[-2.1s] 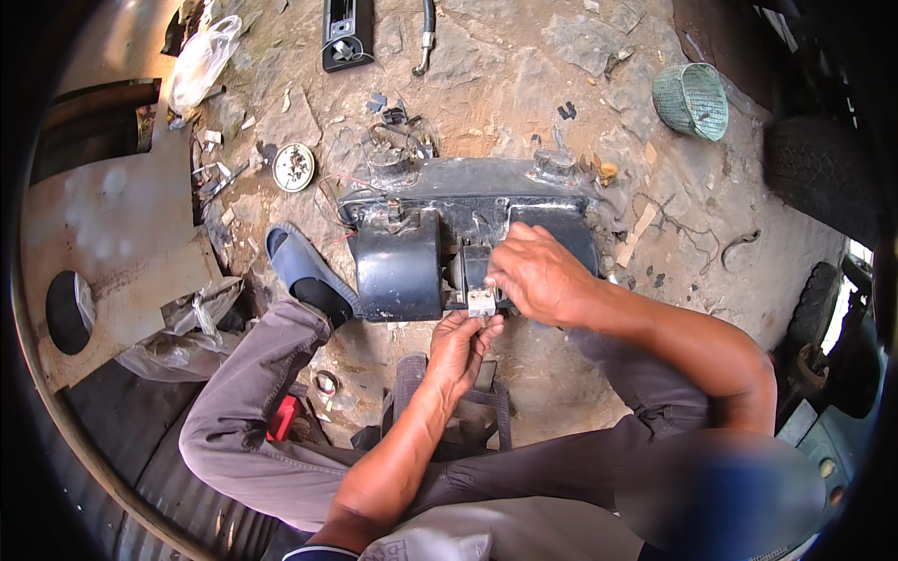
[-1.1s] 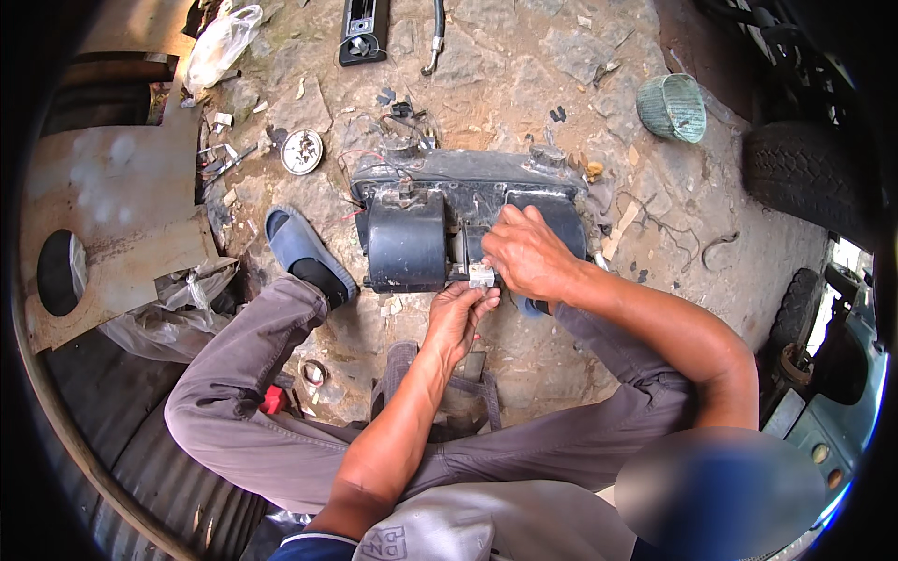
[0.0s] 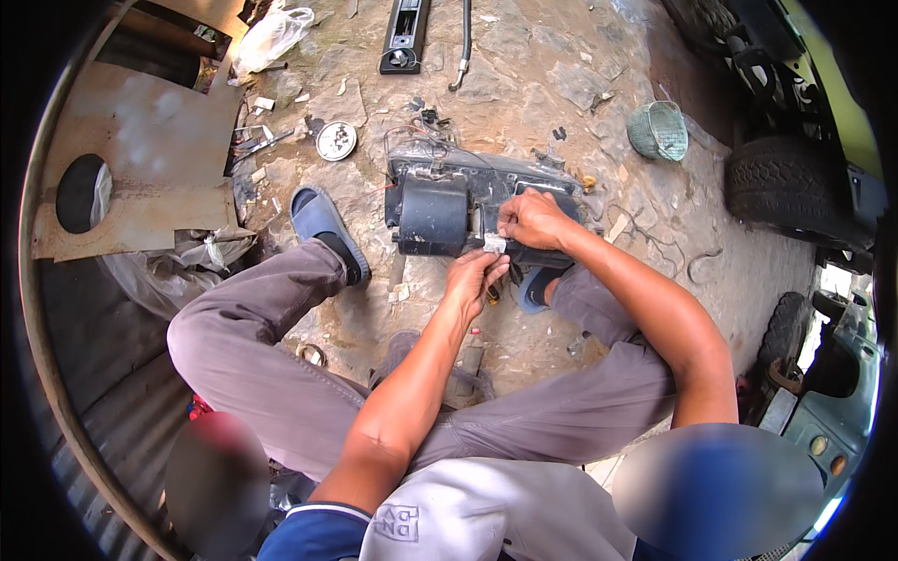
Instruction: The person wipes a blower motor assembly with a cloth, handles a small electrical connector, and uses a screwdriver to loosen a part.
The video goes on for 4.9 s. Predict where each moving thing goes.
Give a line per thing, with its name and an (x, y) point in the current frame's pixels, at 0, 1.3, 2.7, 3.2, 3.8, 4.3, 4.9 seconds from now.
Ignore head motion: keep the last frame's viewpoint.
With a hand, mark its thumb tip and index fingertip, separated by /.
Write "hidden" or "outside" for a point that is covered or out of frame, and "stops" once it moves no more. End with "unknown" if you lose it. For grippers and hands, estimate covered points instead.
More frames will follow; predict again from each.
black blower motor assembly: (481, 203) (487, 183) (481, 200) stops
left hand: (493, 252)/(496, 250) (499, 208)/(501, 205) (495, 239)/(496, 238) stops
right hand: (504, 234)/(506, 230) (514, 209)/(508, 193) (499, 221)/(501, 214) (492, 229)/(498, 221) stops

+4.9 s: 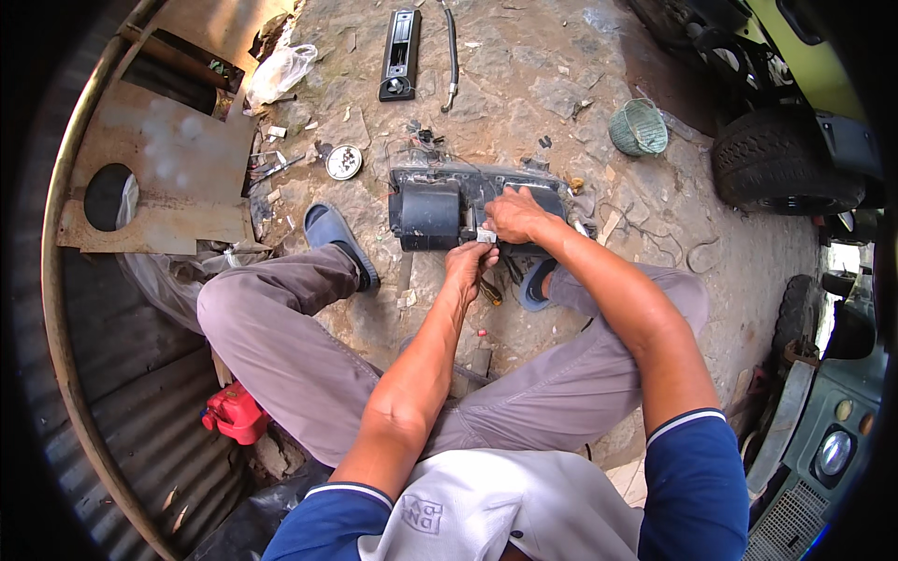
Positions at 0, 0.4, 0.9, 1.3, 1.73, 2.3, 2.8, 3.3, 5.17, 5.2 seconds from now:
black blower motor assembly: (476, 208) (475, 208) (475, 194) (476, 191) (475, 181) (475, 178) (475, 184) (475, 186) (478, 194) (477, 194)
left hand: (488, 242)/(490, 242) (487, 241)/(489, 239) (489, 219)/(490, 218) (489, 213)/(490, 212) (487, 198)/(490, 196) (482, 203)/(484, 201) (486, 199)/(489, 199) (482, 201)/(484, 198) (495, 221)/(498, 218) (495, 221)/(498, 218)
right hand: (487, 225)/(494, 222) (485, 225)/(489, 219) (493, 207)/(491, 201) (485, 195)/(490, 190) (489, 179)/(492, 175) (491, 177)/(491, 173) (492, 186)/(489, 182) (490, 188)/(488, 184) (492, 203)/(499, 198) (493, 203)/(499, 198)

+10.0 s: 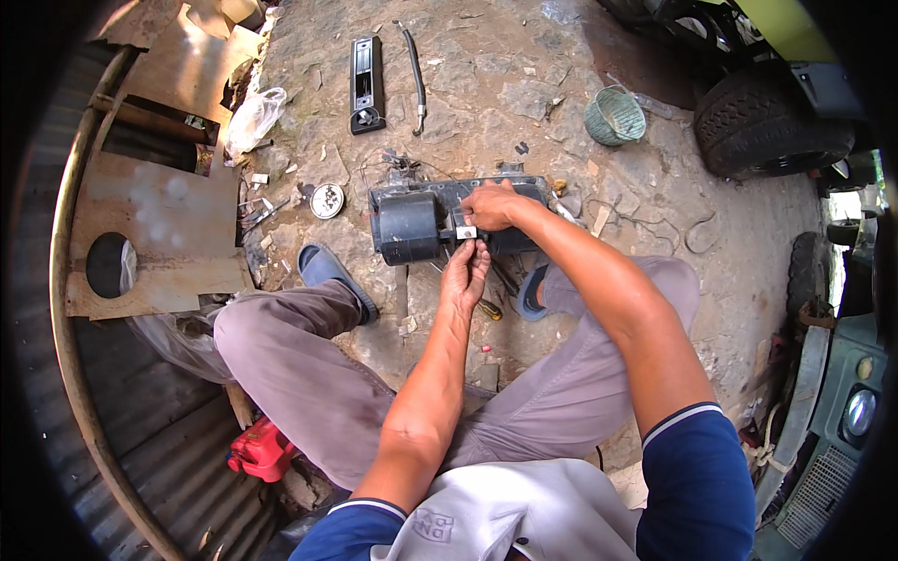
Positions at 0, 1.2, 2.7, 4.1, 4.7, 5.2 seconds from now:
yellow and black screwdriver: (488, 307) (488, 307) (556, 268) (489, 154) (543, 132) (587, 227)
left hand: (469, 241)/(471, 238) (470, 239)/(474, 236) (477, 258)/(481, 255) (467, 268)/(476, 267) (467, 241)/(473, 248) (468, 234)/(472, 246)
right hand: (469, 223)/(470, 217) (469, 216)/(475, 211) (556, 277)/(554, 256) (481, 128)/(489, 131) (555, 89)/(561, 100) (553, 227)/(564, 231)

